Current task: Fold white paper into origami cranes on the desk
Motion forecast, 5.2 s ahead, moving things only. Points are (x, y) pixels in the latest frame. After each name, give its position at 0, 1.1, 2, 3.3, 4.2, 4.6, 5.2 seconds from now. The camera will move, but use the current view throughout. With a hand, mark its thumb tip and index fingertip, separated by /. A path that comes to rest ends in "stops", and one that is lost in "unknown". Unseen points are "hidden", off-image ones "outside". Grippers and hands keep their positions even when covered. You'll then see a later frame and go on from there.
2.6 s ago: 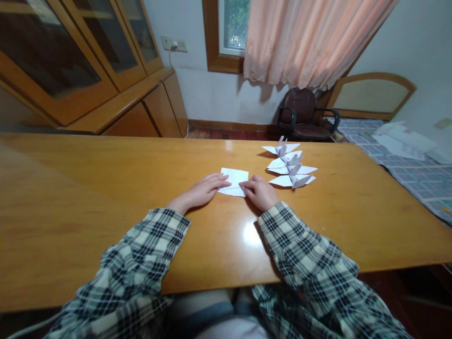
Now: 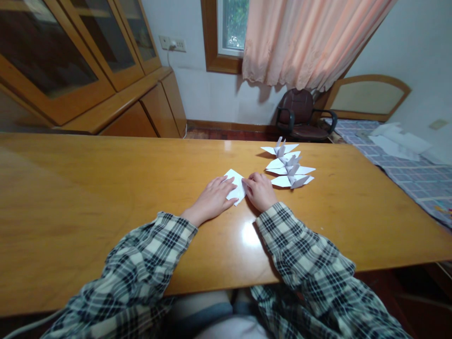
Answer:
left hand: (237, 200)/(236, 188) (236, 200)/(236, 187) (235, 193)/(236, 182) (220, 199)/(226, 190) (227, 189)/(225, 190) (226, 182)/(220, 187) (222, 184)/(219, 186)
right hand: (245, 186)/(242, 182) (245, 187)/(242, 183) (238, 190)/(237, 188) (241, 189)/(237, 188) (244, 189)/(238, 187) (245, 189)/(237, 188) (236, 190)/(240, 191)

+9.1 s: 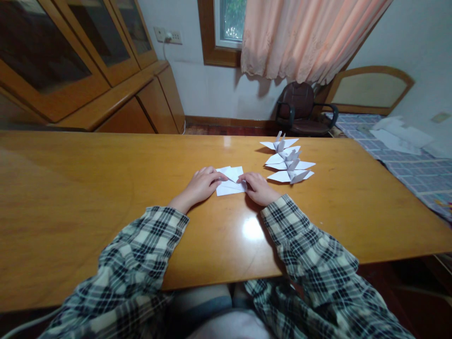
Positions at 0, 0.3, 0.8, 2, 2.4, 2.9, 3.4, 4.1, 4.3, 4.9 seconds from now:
partly folded white paper: (231, 181) (231, 181) (230, 180) (233, 191) stops
left hand: (220, 181)/(226, 181) (221, 181)/(227, 180) (219, 181)/(222, 174) (218, 186)/(222, 190) (218, 186)/(223, 189) (219, 182)/(223, 184) (224, 185)/(226, 175) (230, 190)/(230, 175) (230, 190)/(229, 174) (228, 189)/(228, 178)
right hand: (249, 190)/(237, 183) (250, 190)/(237, 183) (247, 189)/(238, 181) (243, 178)/(239, 173) (237, 185)/(236, 184) (241, 187)/(237, 180) (243, 180)/(240, 174) (235, 185)/(238, 176) stops

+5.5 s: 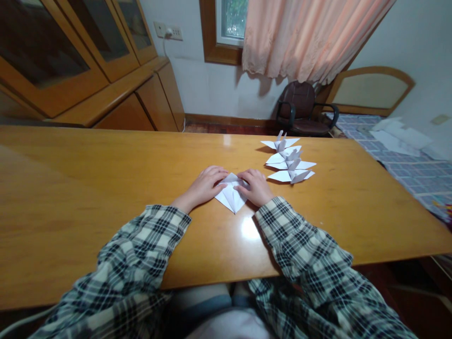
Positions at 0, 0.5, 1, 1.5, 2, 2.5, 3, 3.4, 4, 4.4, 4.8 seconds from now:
left hand: (226, 185)/(231, 178) (224, 184)/(229, 186) (223, 184)/(229, 186) (223, 185)/(227, 186) (221, 186)/(222, 186) (221, 185)/(224, 178) (223, 185)/(228, 182) (221, 186)/(230, 184) (220, 187)/(223, 190) (218, 181)/(221, 184) (220, 177)/(219, 186)

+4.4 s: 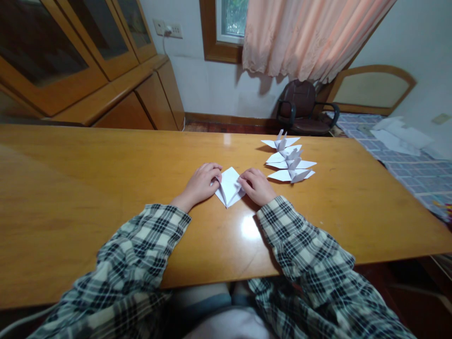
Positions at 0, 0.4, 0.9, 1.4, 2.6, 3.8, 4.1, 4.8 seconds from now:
left hand: (218, 180)/(221, 183) (220, 176)/(219, 185) (227, 199)/(220, 194) (228, 205)/(222, 193) (224, 193)/(223, 193) (221, 175)/(218, 176) (225, 173)/(220, 176) (226, 169)/(229, 171)

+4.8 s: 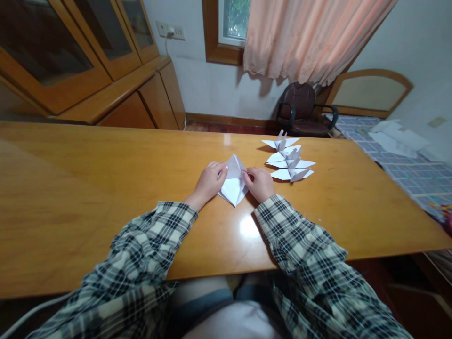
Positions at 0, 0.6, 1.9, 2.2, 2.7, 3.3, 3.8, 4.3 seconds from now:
left hand: (228, 168)/(231, 169) (226, 168)/(228, 159) (232, 172)/(231, 167) (238, 181)/(233, 168) (235, 180)/(231, 162) (227, 164)/(231, 160) (216, 177)/(219, 173) (221, 176)/(223, 175)
right hand: (243, 172)/(245, 179) (236, 173)/(235, 169) (238, 168)/(242, 175) (239, 169)/(241, 175) (243, 182)/(242, 181) (242, 179)/(243, 180) stops

